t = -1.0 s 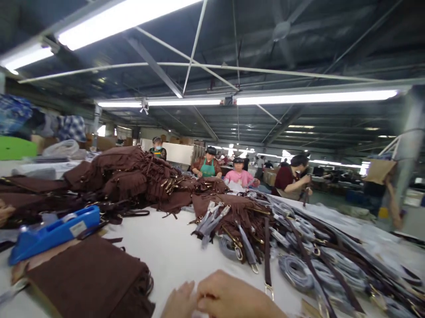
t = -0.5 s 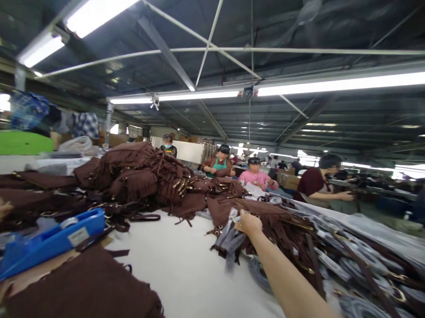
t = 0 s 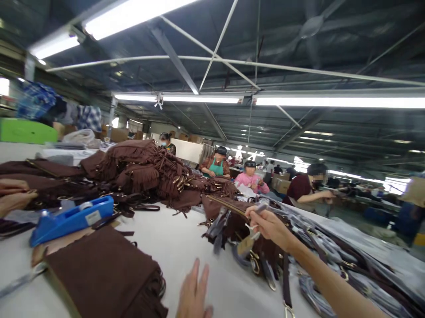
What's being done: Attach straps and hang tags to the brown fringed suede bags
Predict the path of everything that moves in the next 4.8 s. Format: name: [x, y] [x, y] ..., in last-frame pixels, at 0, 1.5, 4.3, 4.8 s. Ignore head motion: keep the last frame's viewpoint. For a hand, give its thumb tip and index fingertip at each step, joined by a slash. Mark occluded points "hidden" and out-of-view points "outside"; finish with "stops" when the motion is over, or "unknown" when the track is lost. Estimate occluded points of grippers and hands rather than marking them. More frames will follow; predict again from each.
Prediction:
brown fringed suede bag: [240, 225] outside outside outside
coiled plastic-wrapped strap with gold clasps: [317, 296] [317, 296] [317, 296] [326, 289]
brown paper hang tag with white string: [246, 245] outside hidden hidden
left hand: [210, 307]/[210, 271] outside unknown
right hand: [249, 209]/[246, 216] outside outside [314, 283]/[318, 288]

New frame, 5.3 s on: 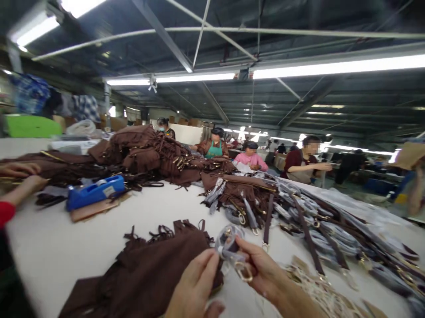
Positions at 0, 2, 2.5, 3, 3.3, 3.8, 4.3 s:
coiled plastic-wrapped strap with gold clasps: [230, 246] [200, 272] [190, 253] [201, 264] [201, 280] [209, 308] [221, 315]
right hand: [234, 234]/[237, 245] [222, 249]/[215, 249] unknown

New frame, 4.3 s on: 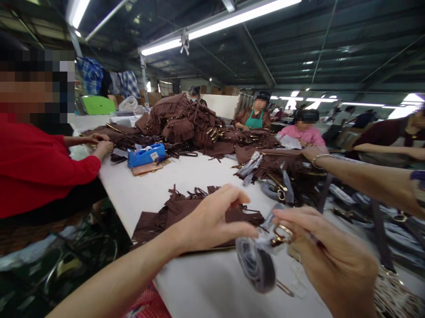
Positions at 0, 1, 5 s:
brown fringed suede bag: [189, 216] [203, 214] [202, 206]
coiled plastic-wrapped strap with gold clasps: [256, 261] [264, 271] [229, 259]
left hand: [255, 239]/[249, 215] [203, 209]/[205, 214] [226, 212]/[232, 209]
right hand: [281, 223]/[271, 218] [242, 224]/[245, 231] [235, 220]/[231, 224]

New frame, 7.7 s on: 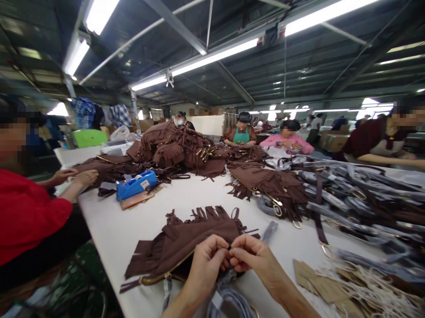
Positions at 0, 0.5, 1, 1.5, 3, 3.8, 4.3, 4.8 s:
brown fringed suede bag: [193, 243] [192, 243] [192, 243] [192, 243] [193, 243] [206, 248] [212, 256] [209, 251]
coiled plastic-wrapped strap with gold clasps: [229, 303] [229, 303] [229, 303] [229, 303] [229, 303] outside hidden hidden
left hand: [227, 253]/[229, 253] [224, 253]/[228, 259] [223, 253]/[228, 259] [223, 256]/[226, 263] [222, 256]/[226, 264] [185, 242]/[192, 245] [189, 282]/[202, 250] [157, 284]/[173, 267]
right hand: [230, 249]/[232, 252] [227, 251]/[229, 255] [228, 250]/[227, 252] [230, 253]/[227, 260] [231, 254]/[226, 263] outside [213, 266]/[205, 248] unknown

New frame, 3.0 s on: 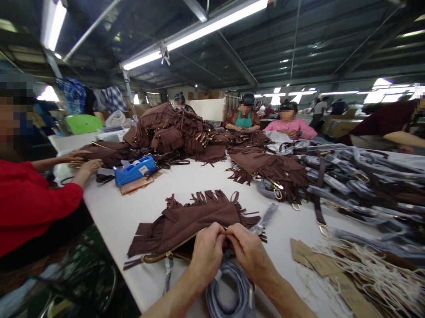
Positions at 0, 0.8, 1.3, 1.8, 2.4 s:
brown fringed suede bag: [193, 225] [204, 239] [209, 243] [201, 239] [203, 234]
coiled plastic-wrapped strap with gold clasps: [229, 290] [233, 301] hidden hidden hidden
left hand: [222, 236]/[226, 243] [184, 224]/[192, 227] [189, 261]/[202, 232] [159, 262]/[174, 247] [163, 261]/[177, 257]
right hand: [230, 234]/[226, 243] outside/[229, 298] [212, 245]/[204, 229] unknown

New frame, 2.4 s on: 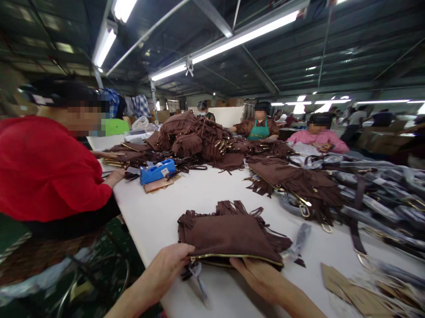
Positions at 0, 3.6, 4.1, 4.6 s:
brown fringed suede bag: [227, 238] outside hidden hidden
brown fringed suede bag: hidden [198, 220] [202, 225] [182, 217]
left hand: [185, 259]/[196, 258] [199, 249]/[207, 238] [229, 257]/[231, 232] [201, 230]/[211, 219]
right hand: [239, 261]/[226, 253] [322, 288]/[310, 270] unknown

